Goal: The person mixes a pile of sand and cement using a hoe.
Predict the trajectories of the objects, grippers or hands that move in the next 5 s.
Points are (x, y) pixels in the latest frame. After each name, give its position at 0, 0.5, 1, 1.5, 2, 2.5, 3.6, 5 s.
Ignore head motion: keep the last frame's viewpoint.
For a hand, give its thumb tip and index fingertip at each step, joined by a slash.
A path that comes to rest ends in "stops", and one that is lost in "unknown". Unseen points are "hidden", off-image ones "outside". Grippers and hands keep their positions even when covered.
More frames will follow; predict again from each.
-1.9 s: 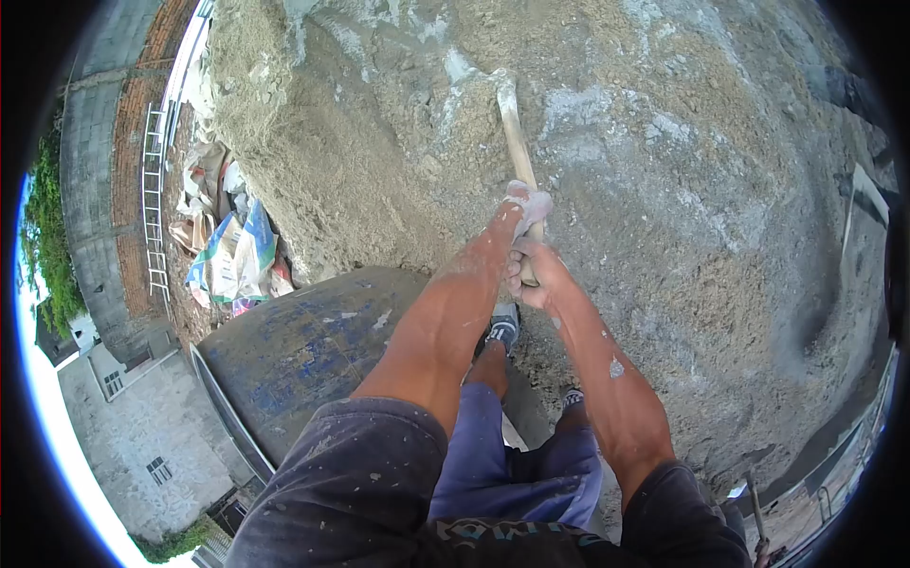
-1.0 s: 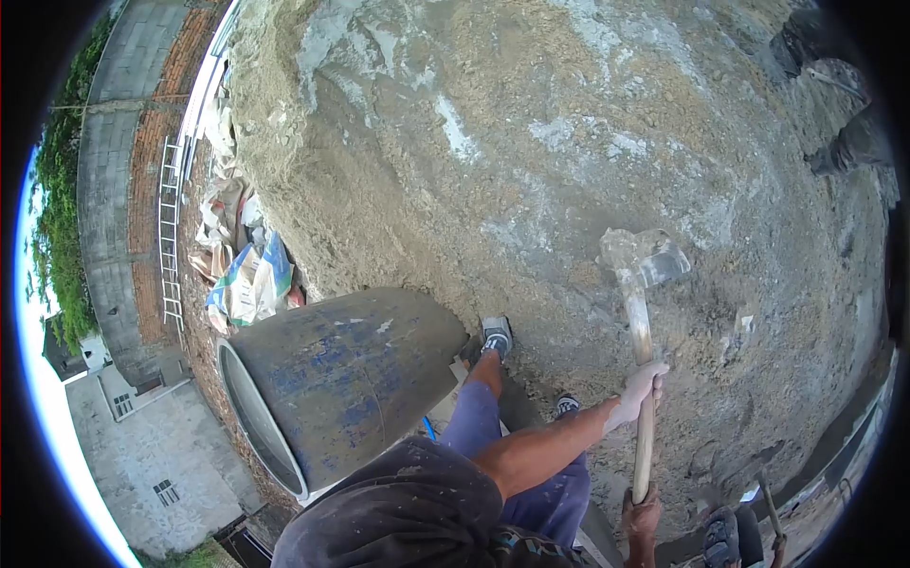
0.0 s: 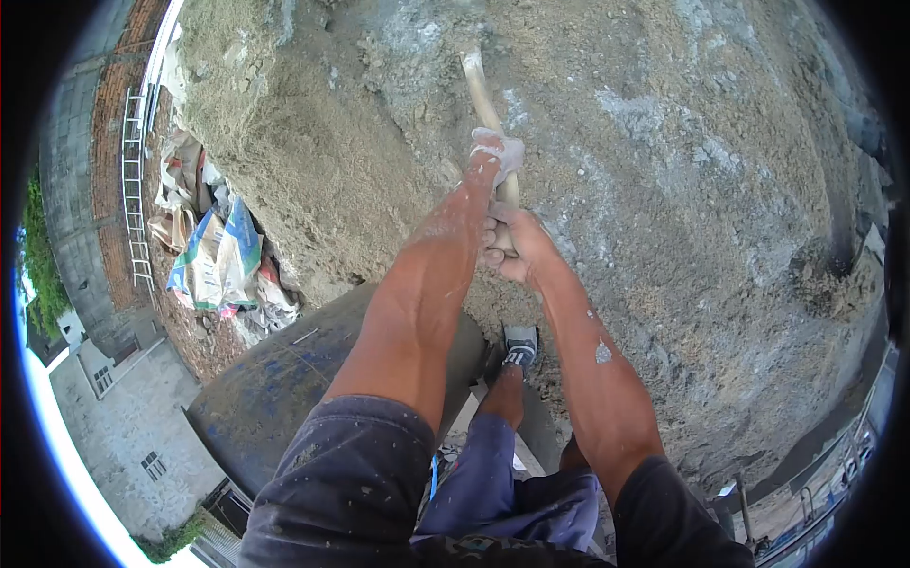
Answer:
wooden-handled hoe: (486, 114) (684, 273) (730, 453) outside (149, 519) outside (343, 9) (787, 294)
left hand: (510, 156)/(505, 164) (687, 300)/(685, 305) (745, 479)/(736, 483) outside unknown
right hand: (488, 208)/(487, 218) (679, 395)/(680, 399) (671, 546)/(682, 537) (651, 567)/(664, 556) outside/(566, 564) (246, 22)/outside (492, 127)/(502, 98) (799, 472)/(810, 459)

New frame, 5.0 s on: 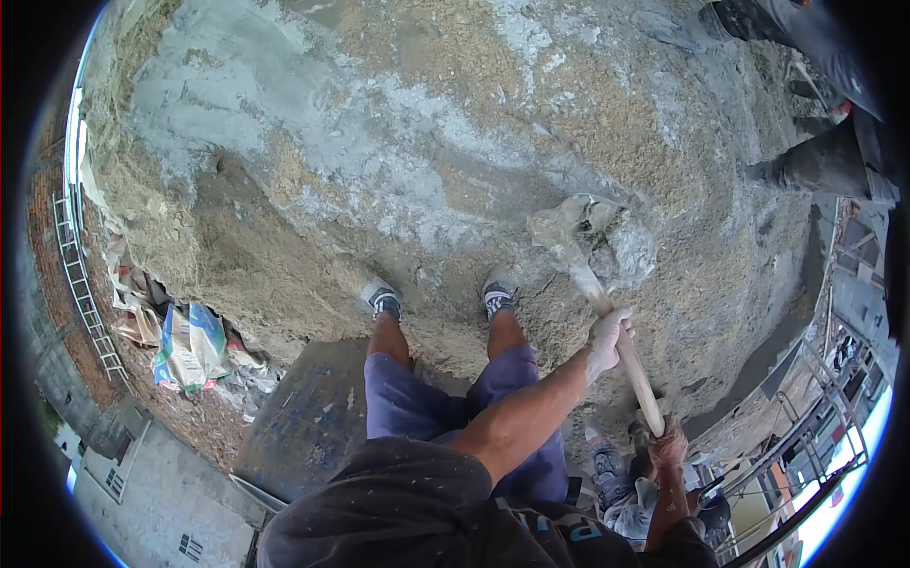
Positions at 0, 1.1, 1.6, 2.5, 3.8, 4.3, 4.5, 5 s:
wooden-handled hoe: (603, 305) (278, 217) (320, 207) (400, 250) (545, 324) (239, 131) (269, 158) (354, 208)
left hand: (630, 310)/(625, 315) (314, 231)/(314, 234) (340, 205)/(337, 211) (432, 247)/(427, 262) (569, 342)/(561, 352) (283, 154)/(279, 163) (305, 182)/(297, 190) (381, 225)/(385, 229)
right hand: (653, 430)/(664, 420) (283, 304)/(293, 315) (335, 293)/(344, 299) (481, 387)/(493, 366) (547, 469)/(567, 458) (331, 251)/(346, 230) (321, 250)/(333, 237) (385, 296)/(401, 292)

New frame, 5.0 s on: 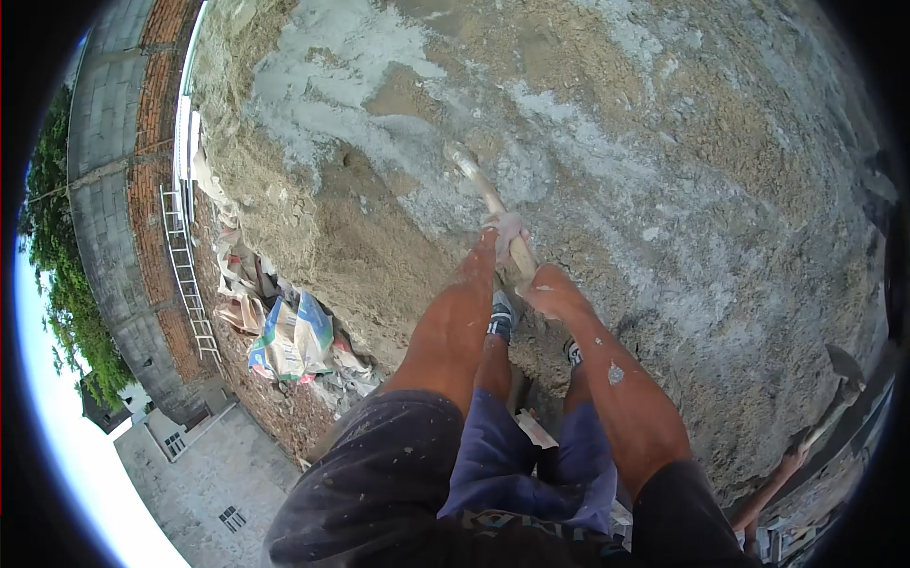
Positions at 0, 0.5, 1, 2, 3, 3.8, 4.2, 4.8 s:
wooden-handled hoe: (491, 199) (680, 327) (331, 138) (432, 182) (421, 160) (297, 110) (383, 158) (605, 249)
left hand: (517, 221)/(521, 226) (703, 342)/(695, 352) (348, 125)/(351, 138) (456, 191)/(457, 195) (437, 174)/(436, 203) (342, 129)/(346, 138) (418, 171)/(420, 175) (632, 247)/(635, 255)
right hand: (520, 289)/(536, 289) (652, 508)/(669, 498) (498, 288)/(512, 262) (474, 271)/(485, 276) (551, 329)/(565, 310) (362, 181)/(379, 169) (435, 226)/(448, 217) (669, 390)/(684, 373)

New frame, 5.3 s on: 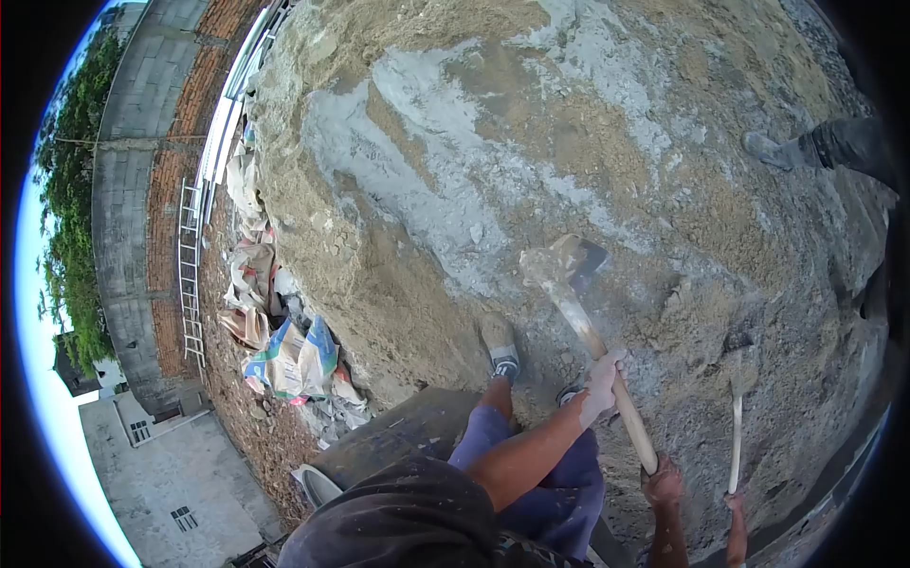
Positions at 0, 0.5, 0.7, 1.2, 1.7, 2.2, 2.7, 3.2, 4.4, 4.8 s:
wooden-handled hoe: (590, 338) (285, 75) (392, 107) (466, 191) (587, 287) (633, 364) (324, 159) (443, 225) (502, 232) (459, 300)
left hand: (622, 354)/(618, 362) (333, 92)/(325, 99) (419, 133)/(412, 136) (486, 210)/(485, 220) (597, 302)/(594, 306) (658, 377)/(649, 385) (354, 166)/(350, 170) (464, 254)/(463, 255) (526, 252)/(522, 259) (477, 309)/(480, 313)
right hand: (644, 470)/(660, 455) (379, 173)/(397, 150) (418, 191)/(433, 182) (481, 266)/(494, 265) (604, 375)/(607, 385) (639, 502)/(654, 489) (398, 291)/(413, 270) (445, 294)/(453, 301) (527, 379)/(545, 366) (454, 365)/(462, 371)

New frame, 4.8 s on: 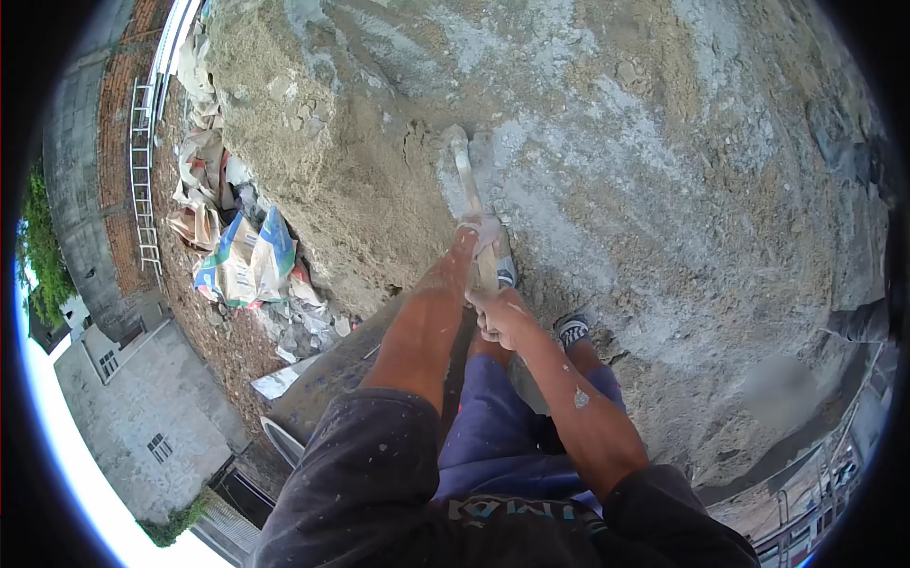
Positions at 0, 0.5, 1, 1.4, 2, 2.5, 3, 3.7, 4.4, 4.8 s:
wooden-handled hoe: (472, 199) (649, 261) (629, 248) (469, 89) (642, 242) (669, 323) (493, 48) (679, 281) (480, 2) (509, 72)
left hand: (489, 211)/(491, 216) (663, 262)/(657, 276) (666, 274)/(657, 286) (502, 127)/(497, 136) (652, 242)/(647, 251) (700, 343)/(695, 344) (536, 88)/(532, 99) (697, 278)/(686, 285) (522, 8)/(516, 21) (522, 108)/(521, 113)
right hand: (466, 294)/(478, 303) (652, 445)/(655, 443) (623, 431)/(633, 414) (477, 203)/(491, 206) (680, 414)/(680, 411) (652, 484)/(662, 472) (518, 160)/(536, 158) (693, 459)/(698, 447) (552, 222)/(569, 201) (503, 155)/(510, 166)

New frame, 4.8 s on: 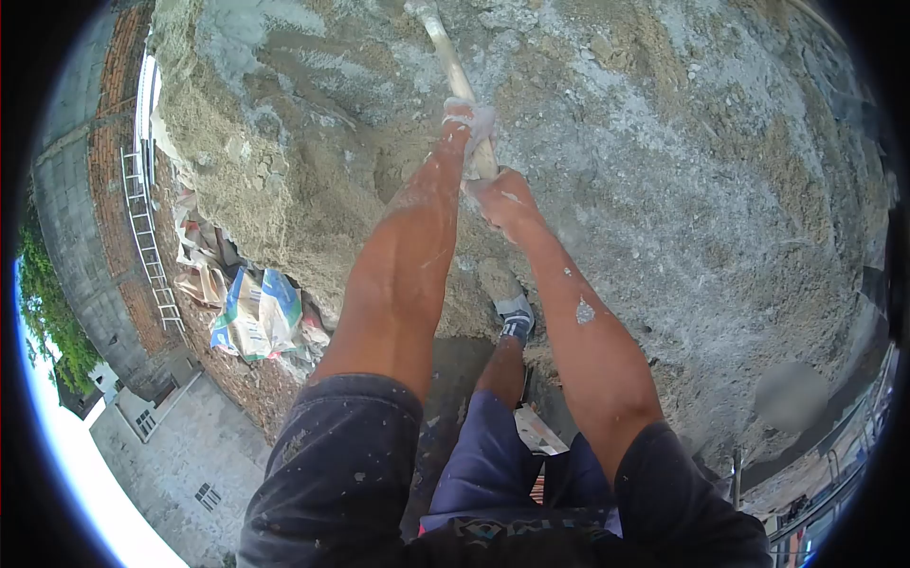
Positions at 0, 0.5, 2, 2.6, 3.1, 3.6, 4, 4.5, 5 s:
wooden-handled hoe: (456, 78) (611, 210) (363, 64) (602, 203) (724, 356) (536, 65) (716, 197) (780, 371) outside
left hand: (485, 115)/(485, 121) (626, 234)/(621, 236) (403, 83)/(402, 93) (627, 220)/(620, 225) (752, 387)/(743, 393) (565, 79)/(568, 106) (706, 211)/(699, 216) (799, 377)/(789, 382) outside
right hand: (468, 180)/(480, 190) (646, 334)/(656, 348) (395, 170)/(416, 169) (647, 336)/(654, 349) (687, 533)/(705, 519) (622, 249)/(621, 227) (734, 309)/(726, 309) (744, 518)/(754, 507) (665, 313)/(670, 272)

